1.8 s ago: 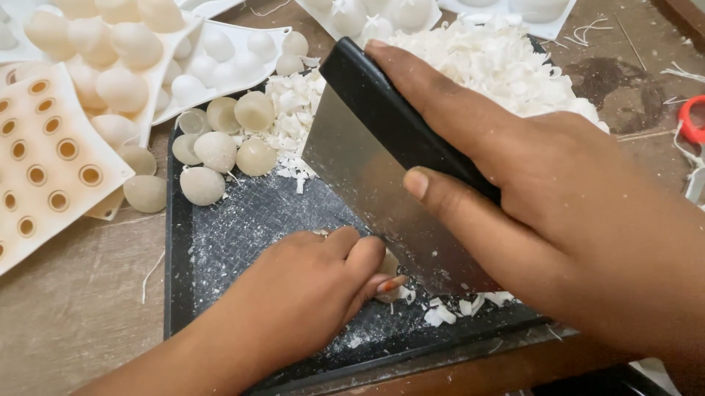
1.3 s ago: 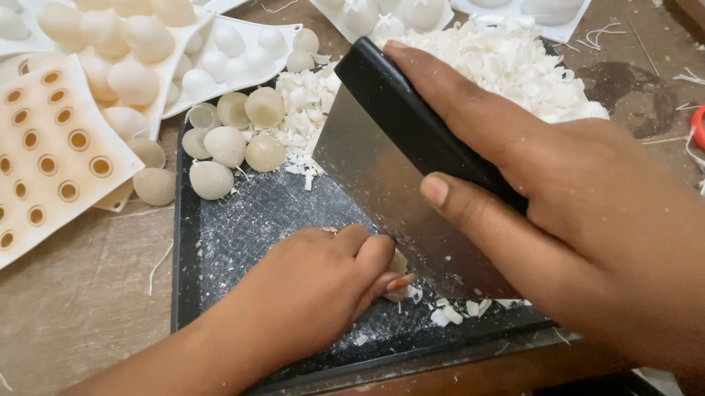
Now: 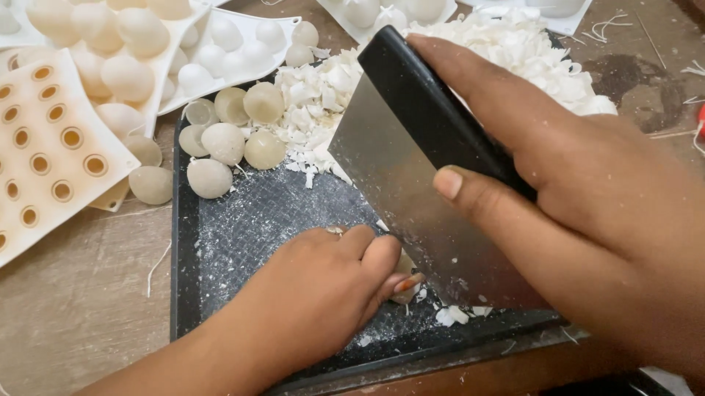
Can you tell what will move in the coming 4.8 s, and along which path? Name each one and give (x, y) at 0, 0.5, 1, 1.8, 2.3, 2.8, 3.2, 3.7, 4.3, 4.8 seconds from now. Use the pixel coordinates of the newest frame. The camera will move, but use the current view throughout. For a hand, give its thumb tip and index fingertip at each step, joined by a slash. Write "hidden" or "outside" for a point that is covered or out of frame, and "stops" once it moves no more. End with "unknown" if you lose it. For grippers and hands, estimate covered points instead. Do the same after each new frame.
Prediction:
metal bench scraper with black handle: (416, 171) (392, 172) (425, 160) (396, 168) (376, 171) (416, 161) (409, 165) (385, 178) (374, 178) (391, 174)
left hand: (404, 284)/(374, 270) (409, 287)/(373, 272) (405, 286)/(377, 270) (413, 286)/(376, 270) (410, 285)/(381, 270) (403, 290)/(384, 272) (407, 289)/(382, 273) (411, 289)/(382, 274) (414, 291)/(384, 275) (417, 292)/(387, 274)
right hand: (452, 178)/(413, 46) (418, 178)/(389, 72) (466, 170)/(426, 42) (433, 181)/(388, 51) (403, 184)/(356, 70) (460, 175)/(414, 53) (449, 180)/(404, 55) (412, 193)/(367, 66) (401, 195)/(359, 71) (418, 181)/(383, 64)

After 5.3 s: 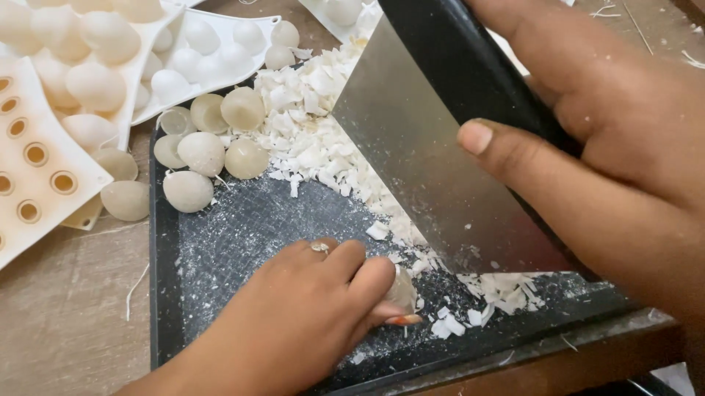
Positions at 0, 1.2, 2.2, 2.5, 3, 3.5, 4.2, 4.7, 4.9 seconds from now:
metal bench scraper with black handle: (446, 141) (522, 146) (458, 191) (457, 188) (462, 179) (470, 164) (436, 194) (380, 204) (365, 182)
beige partly cut wax chunk: (400, 293) (396, 295) (398, 300) (399, 299) (394, 309) (384, 315) (379, 283) stops
left hand: (387, 316)/(362, 290) (385, 306)/(351, 290) (387, 313)/(361, 290) (389, 313)/(362, 288) (383, 322)/(360, 282) (379, 369)/(382, 292) (400, 308)/(350, 275) (394, 309)/(353, 275) (389, 305)/(364, 251)
right hand: (474, 138)/(429, 8) (566, 118)/(546, 28) (487, 175)/(453, 97) (486, 176)/(457, 96) (496, 162)/(473, 82) (510, 147)/(486, 63) (473, 187)/(444, 103) (424, 270)/(401, 135) (407, 264)/(375, 116)

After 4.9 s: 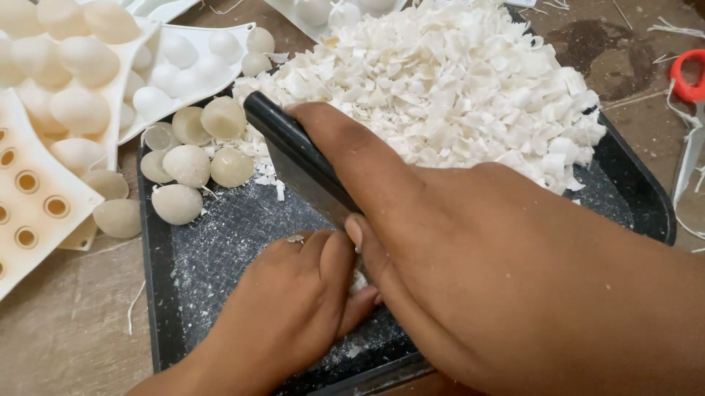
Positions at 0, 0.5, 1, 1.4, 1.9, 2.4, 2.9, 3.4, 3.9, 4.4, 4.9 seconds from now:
metal bench scraper with black handle: (319, 181) (288, 178) (277, 176) (339, 183) (321, 173) (317, 174) (345, 182) (281, 161) (357, 177) (333, 161) (262, 145)
left hand: (373, 295)/(344, 246) (366, 289)/(345, 268) (379, 288)/(359, 270) (380, 297)/(333, 270) (380, 298)/(336, 264) (382, 300)/(340, 264) (380, 301)/(339, 262) (366, 293)/(353, 261) (384, 299)/(334, 268) (379, 298)/(332, 265) (352, 277)/(346, 269)
right hand: (366, 254)/(323, 117) (348, 246)/(299, 106) (323, 234)/(282, 116) (364, 175)/(343, 103) (345, 214)/(326, 89) (346, 198)/(328, 105) (378, 186)/(347, 84) (343, 257)/(302, 122) (396, 185)/(360, 80) (363, 206)/(338, 96) (359, 231)/(325, 105)

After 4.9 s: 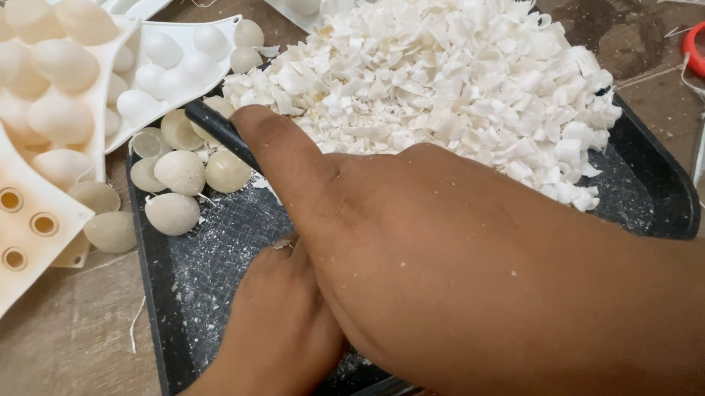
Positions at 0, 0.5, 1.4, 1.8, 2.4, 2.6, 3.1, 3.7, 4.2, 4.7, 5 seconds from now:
metal bench scraper with black handle: (242, 154) (302, 172) (509, 69) (540, 41) (376, 256) (348, 263) (274, 278) (330, 256) (334, 215) (304, 281) (445, 223)
beige partly cut wax chunk: (361, 276) (367, 275) (352, 280) (312, 242) (188, 205) (159, 198) (139, 181) (129, 185) (134, 181) (126, 182) (121, 182)
left hand: (351, 284)/(344, 275) (394, 301)/(340, 264) (373, 314)/(322, 278) (296, 247)/(298, 242) (123, 195)/(204, 199) (82, 192)/(186, 208) (59, 177)/(168, 198) (47, 182)/(155, 199) (57, 177)/(162, 193) (55, 177)/(155, 197) (49, 174)/(149, 190)
right hand: (351, 238)/(307, 106) (352, 193)/(325, 107) (521, 5)/outside (622, 37)/outside (345, 222)/(301, 161) (327, 225)/(286, 164) (271, 308)/(239, 190) (373, 254)/(313, 166) (363, 232)/(313, 104) (328, 289)/(265, 173) (489, 233)/(417, 124)

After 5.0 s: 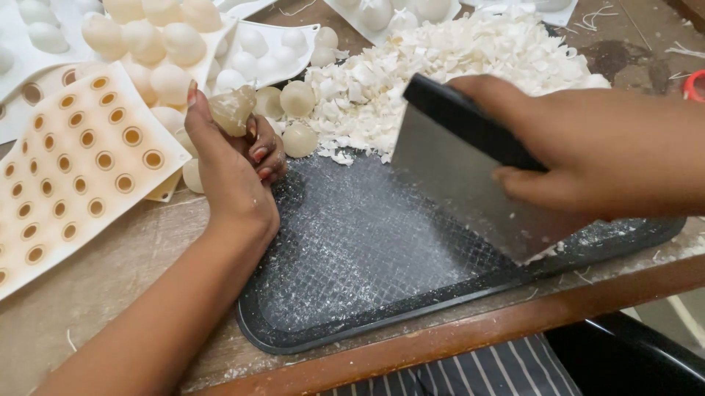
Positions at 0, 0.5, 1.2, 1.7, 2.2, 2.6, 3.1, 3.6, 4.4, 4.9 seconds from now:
metal bench scraper with black handle: (479, 174) (537, 96) (412, 188) (346, 201) (383, 190) (474, 153) (411, 171) (339, 206) (473, 28) (459, 53)
beige partly cut wax chunk: (231, 111) (237, 109) (237, 104) (219, 81) (187, 85) (198, 86) (193, 79) (190, 76) (355, 185) (361, 206)
left hand: (188, 93)/(247, 123) (199, 92)/(253, 136) (195, 89)/(252, 130) (164, 71)/(236, 77) (125, 70)/(204, 91) (144, 71)/(217, 89) (131, 66)/(203, 65) (125, 59)/(206, 93) (356, 196)/(337, 190) (364, 231)/(351, 200)
right hand: (515, 179)/(466, 96) (535, 106)/(505, 9) (413, 185)/(393, 108) (353, 196)/(332, 125) (388, 192)/(363, 120) (494, 152)/(473, 70) (407, 173)/(394, 92) (342, 204)/(321, 129) (484, 34)/outside (473, 44)/outside

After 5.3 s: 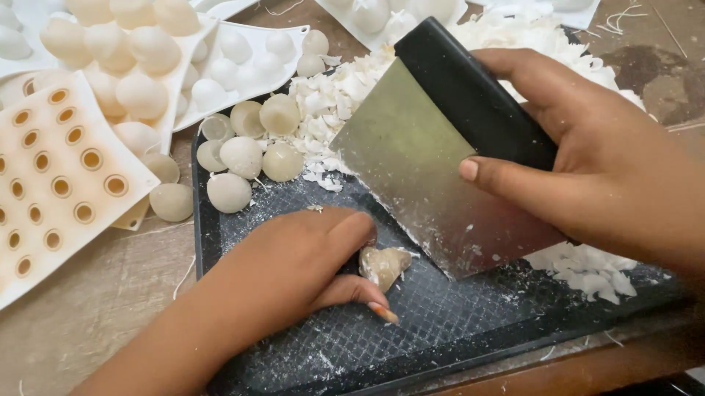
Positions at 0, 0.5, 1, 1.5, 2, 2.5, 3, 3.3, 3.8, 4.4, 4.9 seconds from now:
metal bench scraper with black handle: (443, 156) (437, 174) (398, 184) (424, 171) (419, 178) (415, 181) (395, 183) (386, 186) (416, 177) (380, 183) (413, 183)
beige partly cut wax chunk: (382, 266) (402, 278) (405, 285) (411, 280) (410, 278) (408, 281) (408, 288) (409, 285) (411, 280) (410, 277) (409, 290)
left hand: (382, 304)/(355, 251) (401, 310)/(378, 276) (397, 310)/(380, 278) (399, 309)/(384, 282) (399, 312)/(382, 280) (399, 310)/(384, 280) (397, 308)/(383, 281) (394, 313)/(385, 279) (405, 314)/(383, 283) (401, 315)/(385, 284) (407, 319)/(378, 289)
right hand: (471, 175)/(459, 75) (450, 191)/(453, 82) (433, 204)/(400, 103) (451, 196)/(428, 90) (442, 201)/(416, 95) (445, 207)/(411, 98) (411, 206)/(384, 111) (402, 184)/(373, 124) (438, 194)/(421, 97) (410, 182)/(389, 132) (433, 196)/(425, 114)

